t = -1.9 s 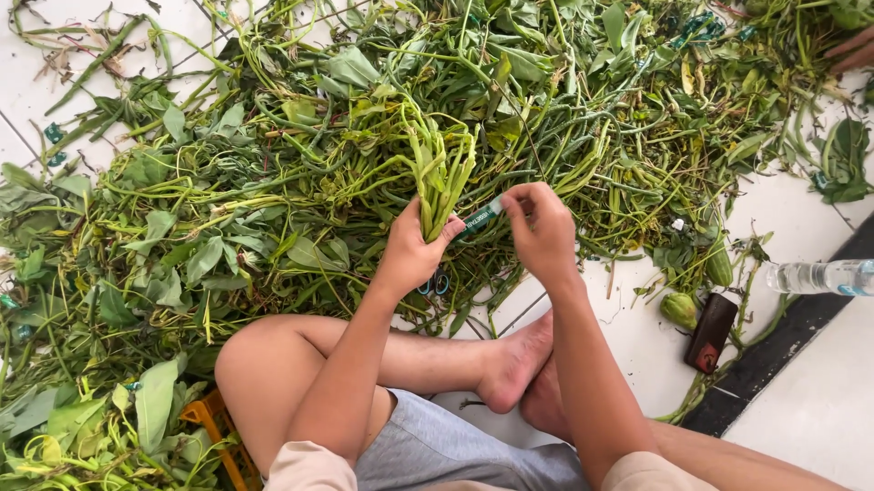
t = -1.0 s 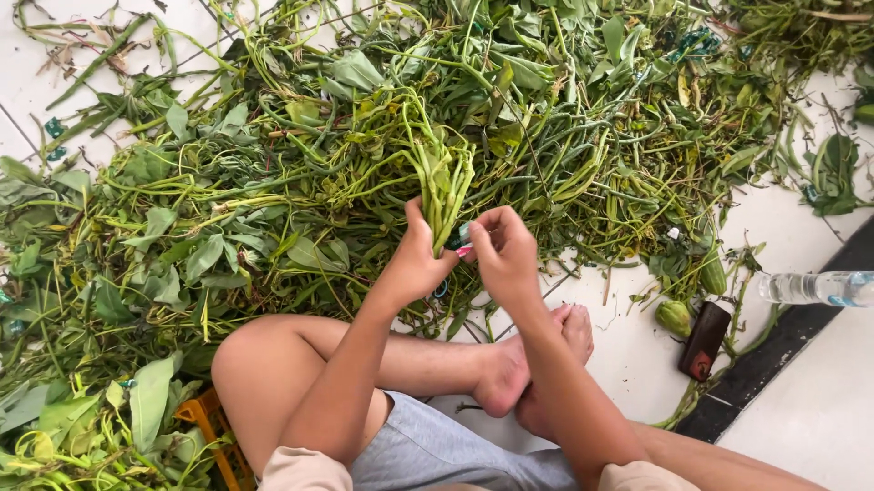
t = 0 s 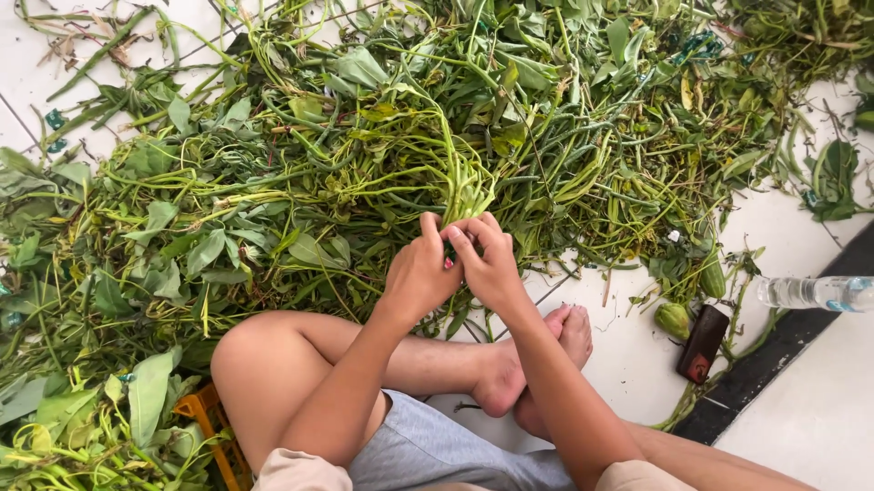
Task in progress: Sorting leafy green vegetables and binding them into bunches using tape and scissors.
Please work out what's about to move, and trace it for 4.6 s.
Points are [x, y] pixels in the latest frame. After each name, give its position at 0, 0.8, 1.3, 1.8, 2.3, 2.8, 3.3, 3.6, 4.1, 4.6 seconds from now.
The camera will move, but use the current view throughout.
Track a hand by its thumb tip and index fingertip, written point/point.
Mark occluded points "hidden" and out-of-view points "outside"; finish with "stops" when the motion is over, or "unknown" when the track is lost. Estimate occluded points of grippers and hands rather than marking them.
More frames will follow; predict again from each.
bunch of leafy green stems: [463, 195] [462, 174] [464, 179] [464, 178] [462, 180] [472, 171] [434, 203] [436, 199] [437, 170] [431, 176]
roll of green tape: [449, 259] hidden hidden hidden hidden [418, 241] [394, 188] [392, 180] [450, 206] [452, 225]
left hand: [459, 242]/[440, 230] [459, 249]/[446, 240] [469, 253]/[455, 254] [474, 254]/[457, 255] [476, 254]/[459, 255] [465, 245]/[446, 247] [424, 211]/[407, 219] [433, 213]/[413, 220] [434, 222]/[418, 208] [441, 211]/[423, 217]
right hand: [451, 232]/[441, 238] [414, 238]/[433, 225] [441, 253]/[456, 240] [428, 257]/[463, 242] [447, 255]/[457, 251] [428, 235]/[429, 218] [404, 188]/[420, 171] [398, 164]/[431, 151] [465, 197]/[474, 184] [456, 226]/[450, 218]

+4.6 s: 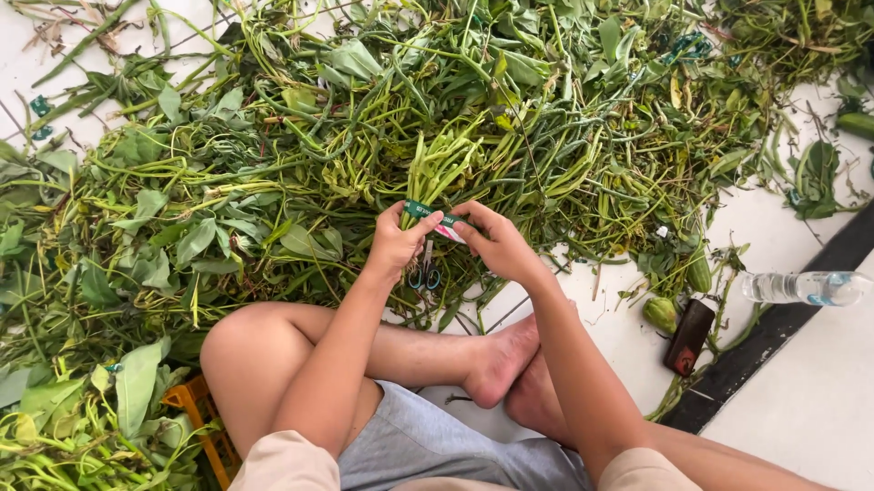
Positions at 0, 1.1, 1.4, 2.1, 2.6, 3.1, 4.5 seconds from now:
roll of green tape: [452, 226] [452, 221] [452, 210] [457, 204] [458, 204] [459, 204] [454, 211]
small scissors: [425, 269] [453, 264] [492, 277] [461, 251] [444, 240] [438, 238] [432, 249]
left hand: [441, 212]/[422, 219] [427, 200]/[420, 215] [419, 191]/[423, 215] [413, 187]/[423, 212] [413, 187]/[422, 212] [414, 189]/[421, 213] [423, 194]/[418, 213]
right hand: [456, 227]/[450, 219] [448, 277]/[465, 277] [498, 284]/[510, 277] [468, 248]/[468, 283] [451, 234]/[440, 270] [444, 229]/[433, 266] [433, 242]/[431, 271]

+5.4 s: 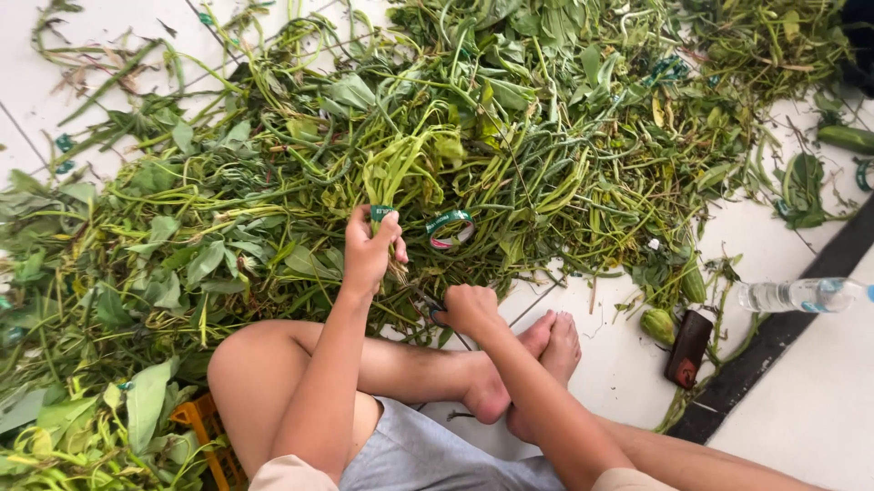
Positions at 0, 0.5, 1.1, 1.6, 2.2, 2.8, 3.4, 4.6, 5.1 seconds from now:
bunch of leafy green stems: [389, 177] [421, 191] [130, 319] outside outside hidden hidden hidden hidden
roll of green tape: [451, 230] [451, 230] [451, 230] [451, 230] [451, 230] [480, 251] [498, 272] [507, 291] [507, 291]
small scissors: [425, 301] [458, 325] stops
few light green stems: hidden hidden hidden hidden hidden hidden hidden [611, 174] [452, 167]
left hand: [392, 214]/[386, 212] [425, 224]/[408, 223] [169, 360]/[135, 319] outside [460, 300]/[433, 269] [475, 249]/[473, 232] [503, 274]/[504, 264] [506, 262]/[502, 223] [423, 219]/[442, 214]
right hand: [439, 318]/[462, 317] [427, 285]/[425, 271] [454, 273]/[440, 244] [442, 279]/[427, 266] [453, 280]/[438, 266] [533, 224]/[521, 211] [531, 192]/[535, 182] [565, 203]/[554, 211] [520, 221]/[506, 198]

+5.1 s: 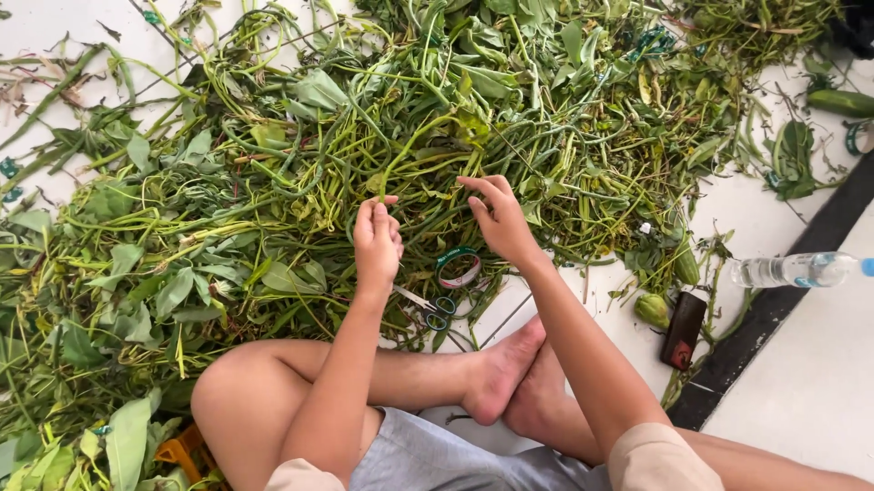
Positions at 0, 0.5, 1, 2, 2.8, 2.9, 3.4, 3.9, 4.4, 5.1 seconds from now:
few light green stems: [399, 153] [374, 153] [382, 153] [324, 157] [317, 175] [316, 167] stops
long green beans: hidden hidden hidden hidden hidden hidden hidden [501, 149] [489, 104] [533, 73]
left hand: [377, 207]/[396, 200] [361, 194]/[374, 183] [398, 197]/[403, 192] [347, 189]/[351, 173] [338, 195]/[309, 178] [381, 201]/[372, 174] [382, 192]/[369, 184] [389, 195]/[382, 187] [390, 195]/[379, 180] [370, 193]/[366, 179]
right hand: [474, 200]/[458, 178] [479, 182]/[470, 170] [476, 181]/[480, 171] [487, 163]/[512, 140] [383, 225]/[388, 225] [394, 220]/[405, 223] [517, 143]/[506, 121] [524, 146]/[524, 136] [549, 45]/[540, 49] outside

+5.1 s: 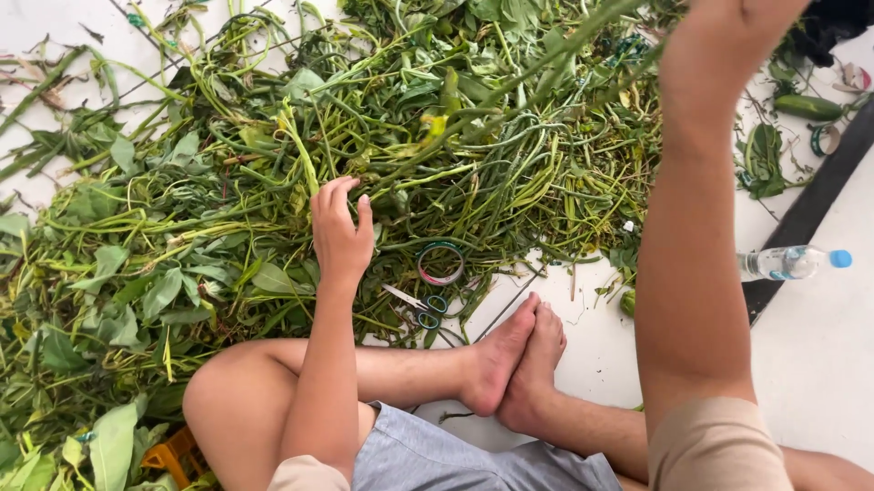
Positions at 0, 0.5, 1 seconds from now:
long green beans: [526, 75] [521, 201] [506, 204]
left hand: [363, 197]/[359, 183] [439, 222]/[435, 191] [420, 220]/[417, 244]
right hand: outside [558, 171]/[531, 150] [581, 153]/[565, 140]

